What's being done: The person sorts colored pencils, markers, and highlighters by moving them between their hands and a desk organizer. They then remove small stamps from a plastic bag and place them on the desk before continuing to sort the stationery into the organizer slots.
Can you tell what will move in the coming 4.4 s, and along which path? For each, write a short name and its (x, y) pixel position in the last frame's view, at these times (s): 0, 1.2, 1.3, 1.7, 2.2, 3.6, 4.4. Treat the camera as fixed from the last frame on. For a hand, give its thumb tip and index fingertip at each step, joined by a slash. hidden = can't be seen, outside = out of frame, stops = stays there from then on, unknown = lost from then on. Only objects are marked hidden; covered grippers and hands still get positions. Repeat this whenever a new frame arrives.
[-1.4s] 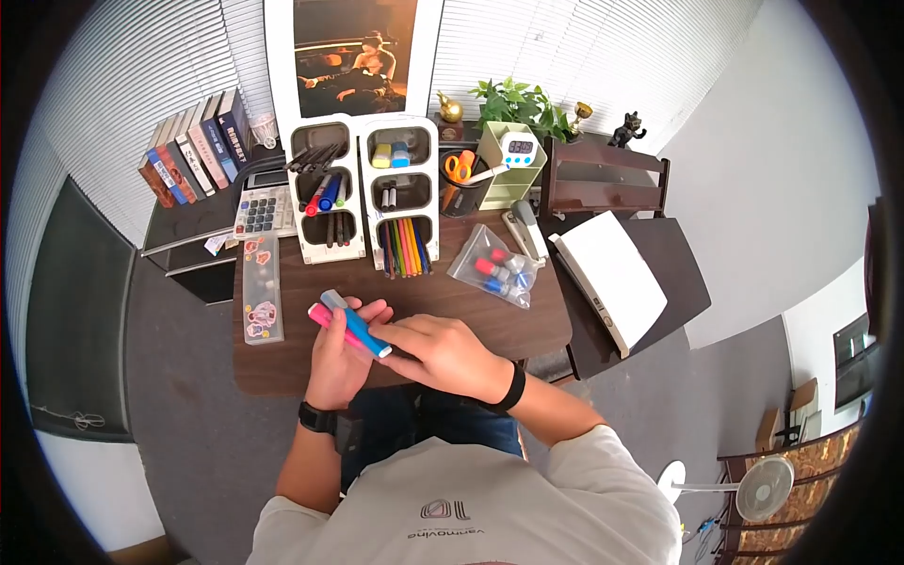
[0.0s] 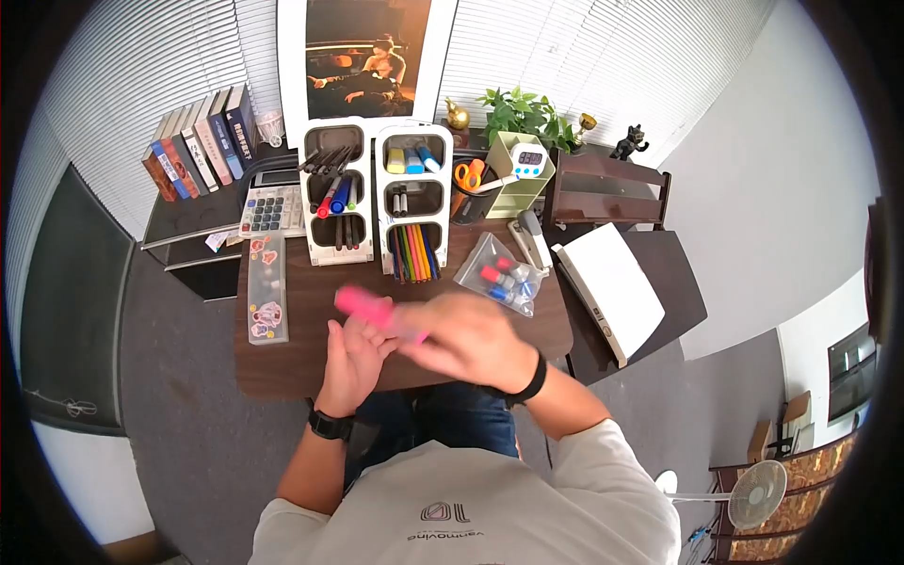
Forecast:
pink highlighter: (379, 312) (396, 152) stops
yellow colored pencil: (412, 253) (412, 253) (412, 253) (412, 253) hidden hidden (384, 341)
bunch of colored pencils: (412, 253) (412, 253) (412, 253) (412, 253) (406, 260) (371, 304) (384, 333)
left hand: (329, 312)/(384, 299) (364, 319)/(387, 310) (365, 318)/(388, 309) (370, 315)/(384, 294) (358, 311)/(378, 294) (398, 298)/(400, 303) (402, 332)/(407, 314)
right hand: (409, 345)/(402, 316) (408, 218)/(409, 208) (412, 219)/(411, 206) (455, 252)/(446, 233) (414, 236)/(388, 245) (431, 358)/(436, 346) (424, 382)/(423, 356)

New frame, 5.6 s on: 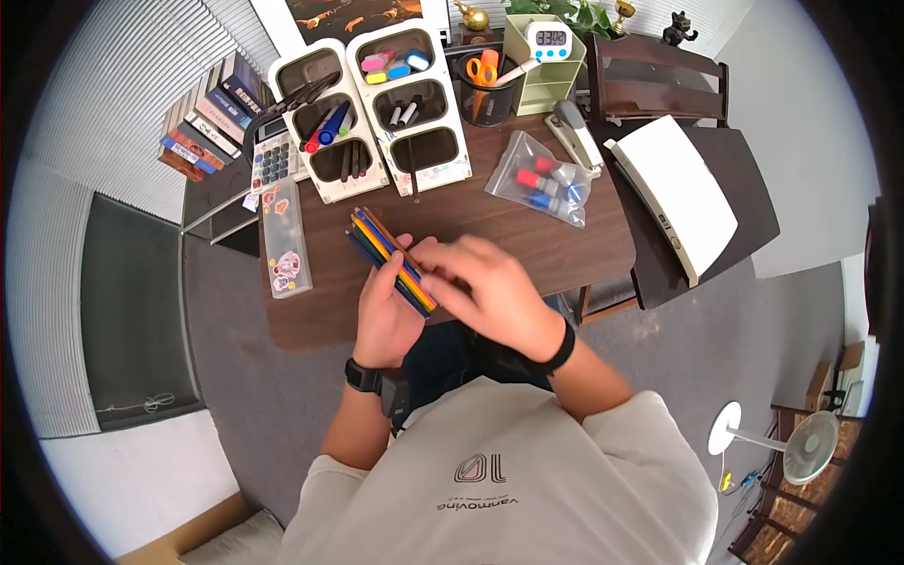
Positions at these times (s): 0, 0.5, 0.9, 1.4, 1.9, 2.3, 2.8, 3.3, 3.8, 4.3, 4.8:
brown colored pencil: (393, 240) (438, 215) (415, 161) (418, 172) stops
blue colored pencil: (401, 260) (409, 260) (410, 256) (407, 240) (447, 177) (425, 168) stops
orange colored pencil: (390, 247) (405, 256) (404, 254) (407, 252) (428, 252) (427, 251) (430, 253) (431, 166) stops
yellow colored pencil: (395, 266) (402, 264) (402, 263) (403, 255) (422, 258) (421, 256) (407, 253) (428, 257) (402, 249) (465, 189) (437, 165)
light green colored pencil: hidden hidden hidden hidden hidden hidden hidden (422, 261) (395, 252) stops
dark green colored pencil: (386, 267) (394, 266) (398, 271) (396, 262) (411, 264) (411, 264) (400, 260) (415, 264) (387, 253) (394, 264) (391, 265)
navy colored pencil: (381, 266) (385, 268) (393, 272) (392, 264) (407, 264) (408, 265) (396, 263) (412, 264) (384, 255) (393, 267) (389, 267)
bunch of colored pencils: (394, 261) (399, 261) (402, 262) (403, 255) (417, 256) (417, 257) (403, 257) (420, 259) (394, 252) stops
left hand: (392, 253)/(411, 235) (397, 252)/(417, 233) (396, 254)/(418, 229) (406, 249)/(419, 231) (416, 244)/(439, 223) (416, 247)/(437, 231) (405, 247)/(425, 223) (426, 250)/(449, 233) (399, 247)/(416, 232) (386, 243)/(416, 222) (382, 248)/(408, 222)
right hand: (433, 285)/(425, 255) (477, 301)/(472, 274) (418, 201)/(420, 176) (449, 302)/(439, 277) (467, 229)/(466, 206) (442, 227)/(441, 198) (456, 311)/(451, 286) (441, 210)/(440, 186) (435, 313)/(423, 289) (490, 256)/(489, 233) (445, 242)/(448, 197)

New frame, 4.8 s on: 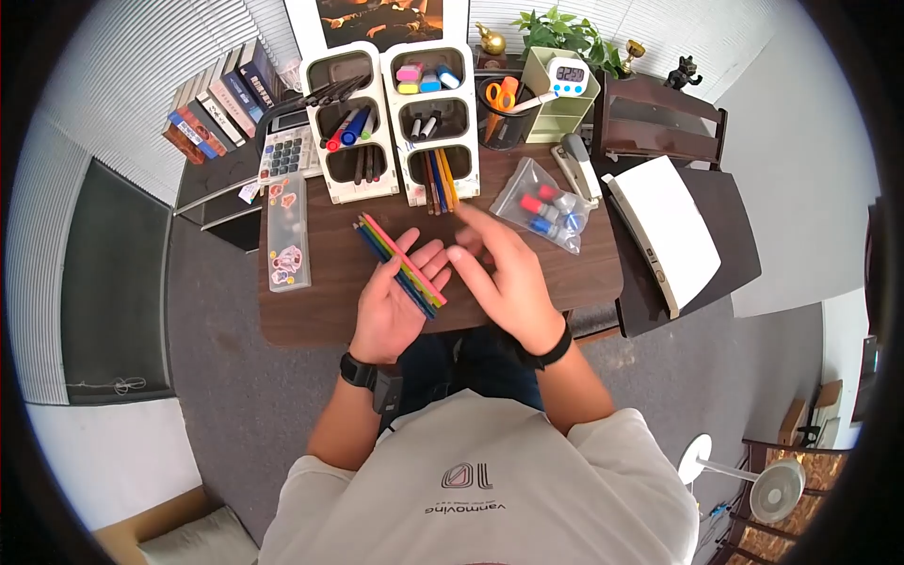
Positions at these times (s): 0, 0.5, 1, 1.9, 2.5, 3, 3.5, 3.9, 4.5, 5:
yellow colored pencil: (451, 179) (451, 179) (451, 179) (451, 179) (451, 179) (451, 179) (451, 179) (451, 179) (451, 179) (470, 224)
pink colored pencil: (404, 260) (445, 257) (454, 178) (455, 179) (455, 179) (455, 179) (455, 179) (455, 179) (455, 179) hidden
light green colored pencil: (400, 266) (407, 261) (410, 260) (478, 188) (460, 178) (460, 178) (460, 178) (460, 178) (460, 178) hidden
dark green colored pencil: (397, 270) (403, 268) (405, 266) (412, 264) (410, 263) (487, 203) (463, 180) (463, 180) (463, 180) hidden
navy colored pencil: (393, 273) (398, 272) (403, 270) (407, 265) (407, 265) (403, 277) (409, 274) (441, 219) (422, 185) hidden
bunch of colored pencils: (400, 266) (404, 267) (404, 264) (444, 181) (444, 181) (444, 181) (444, 181) (444, 181) (444, 181) (453, 177)
left hand: (390, 253)/(416, 231) (399, 252)/(424, 231) (405, 263)/(419, 230) (394, 251)/(425, 231) (401, 254)/(423, 240) (387, 246)/(427, 249) (383, 248)/(416, 259) (380, 246)/(425, 245) (387, 247)/(427, 241) (448, 167)/(471, 174)
right hand: (456, 253)/(464, 211) (491, 301)/(491, 281) (450, 227)/(461, 190) (483, 238)/(487, 211) (438, 316)/(433, 292) (488, 242)/(493, 220) (436, 306)/(430, 266) (457, 260)/(453, 240) (476, 239)/(478, 213) (502, 267)/(498, 254)

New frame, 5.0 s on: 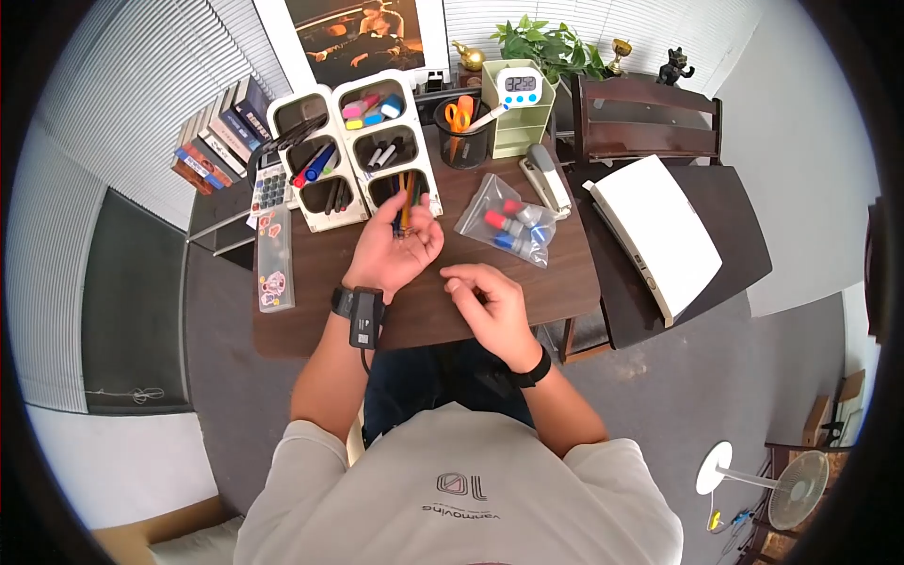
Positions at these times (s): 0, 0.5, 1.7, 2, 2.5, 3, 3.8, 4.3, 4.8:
yellow colored pencil: (427, 246) (446, 290) (479, 294) (421, 268) (413, 199) (410, 193) (406, 184) stops
light green colored pencil: hidden hidden hidden hidden (425, 210) (433, 186) (420, 181) stops
bunch of colored pencils: (407, 202) (444, 289) (472, 297) (422, 267) (420, 208) (427, 190) (406, 191) stops
left hand: (402, 193)/(425, 197) (454, 344)/(448, 338) (483, 351)/(477, 351) (427, 299)/(438, 314) (409, 225)/(422, 240) (428, 193)/(456, 203) (400, 227)/(404, 203) (394, 237)/(402, 206) (372, 235)/(378, 212)
right hand: (453, 285)/(448, 272) (432, 304)/(442, 288) (454, 316)/(447, 303) (450, 299)/(440, 263) (448, 304)/(443, 267) (450, 303)/(441, 280) (448, 305)/(437, 295) stops

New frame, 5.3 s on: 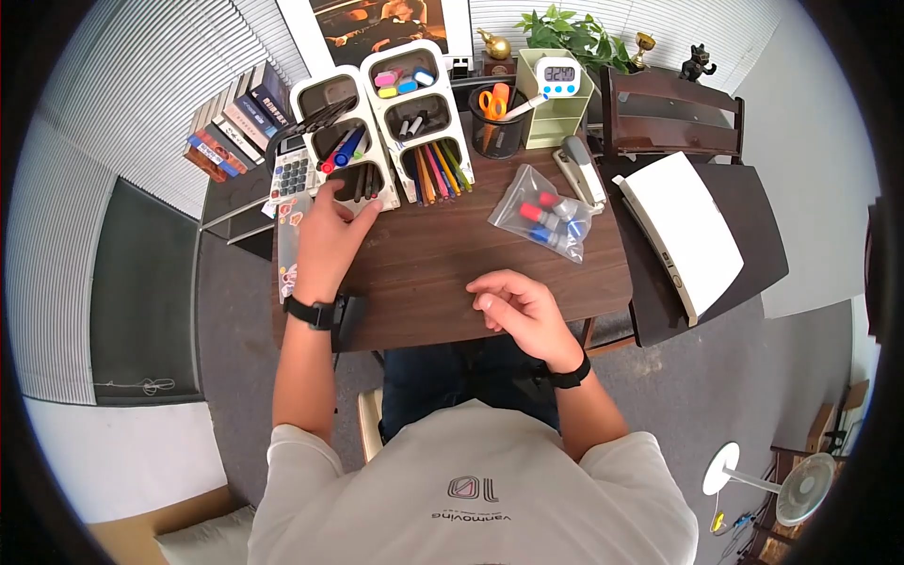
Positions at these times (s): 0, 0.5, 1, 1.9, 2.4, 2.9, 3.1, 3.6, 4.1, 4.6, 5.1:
bunch of brown pens: (363, 184) (339, 211) (455, 272) (357, 218) (355, 185) stops
red and white marker: (333, 158) (333, 158) (333, 158) (333, 158) (333, 158) hidden hidden hidden (344, 188) (506, 283) (502, 285)
blue marker: (349, 148) (349, 148) (349, 148) (349, 148) (349, 148) (357, 150) (351, 158) (337, 180) (322, 205) (486, 281) (491, 274)
white marker with green end: (360, 145) (360, 145) (360, 145) (360, 145) (360, 145) (360, 145) (362, 145) (364, 148) (339, 206) (395, 252) (366, 259)
left hand: (366, 201)/(345, 188) (332, 230)/(326, 212) (422, 293)/(428, 268) (352, 232)/(371, 242) (351, 209)/(364, 207) (372, 158)/(359, 135) (361, 153)/(360, 133) (364, 161)/(361, 137) (316, 245)/(309, 227) (457, 317)/(461, 295) (368, 270)/(357, 243)
right hand: (482, 300)/(471, 289) (483, 303)/(474, 292) (452, 286)/(450, 274) (447, 294)/(447, 268) (450, 295)/(449, 270) (455, 298)/(452, 272) (453, 299)/(450, 276) (444, 303)/(441, 284) (439, 309)/(436, 288) (474, 276)/(462, 269) (479, 267)/(464, 263)

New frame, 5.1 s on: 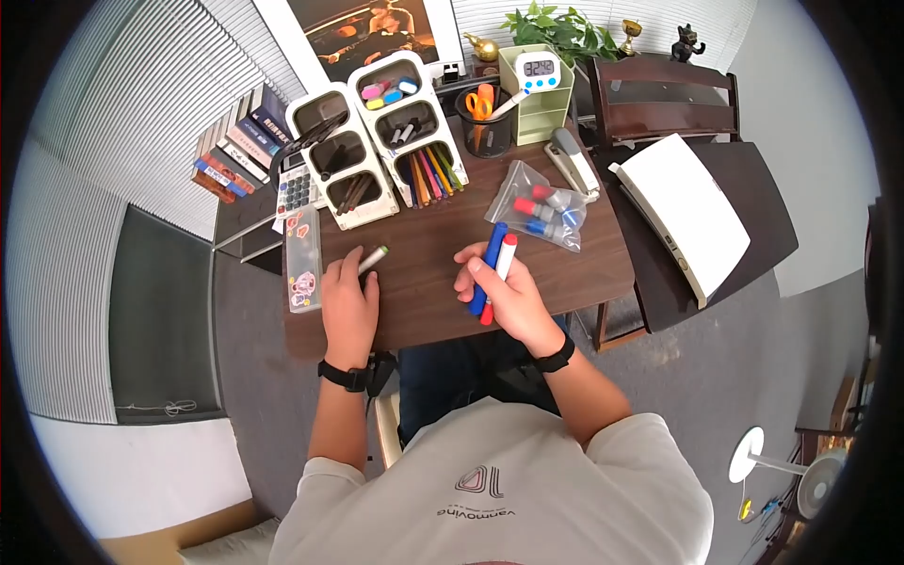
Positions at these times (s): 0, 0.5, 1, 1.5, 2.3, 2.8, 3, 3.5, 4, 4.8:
red and white marker: (499, 278) (500, 286) (500, 287) (504, 283) (398, 257) (303, 189) (298, 187) stops
blue marker: (487, 268) (488, 271) (489, 272) (493, 275) (392, 263) (355, 260) (346, 263) (355, 263) (314, 187) (313, 171)
white marker with green end: (367, 263) (470, 274) (472, 272) (479, 270) (377, 268) (330, 266) (324, 270) (333, 264) (333, 280) (334, 276)
black marker: (335, 160) (335, 160) (330, 186) (472, 258) (369, 264) (333, 264) (327, 267) (333, 265) (349, 257) (352, 268)
left hand: (371, 274)/(359, 249) (417, 247)/(417, 231) (308, 210)/(307, 202) (462, 306)/(455, 292) (419, 280)/(426, 274) (366, 266)/(380, 260) (354, 266)/(372, 257) (366, 269)/(386, 258) (357, 270)/(383, 260) (355, 268)/(391, 255)
right hand: (473, 262)/(461, 259) (459, 285)/(458, 281) (463, 282)/(456, 280) (467, 273)/(457, 267) (429, 309)/(434, 263) (328, 203)/(317, 184) (308, 192)/(306, 172) (389, 307)/(373, 272) (340, 212)/(327, 186) (380, 304)/(355, 273)

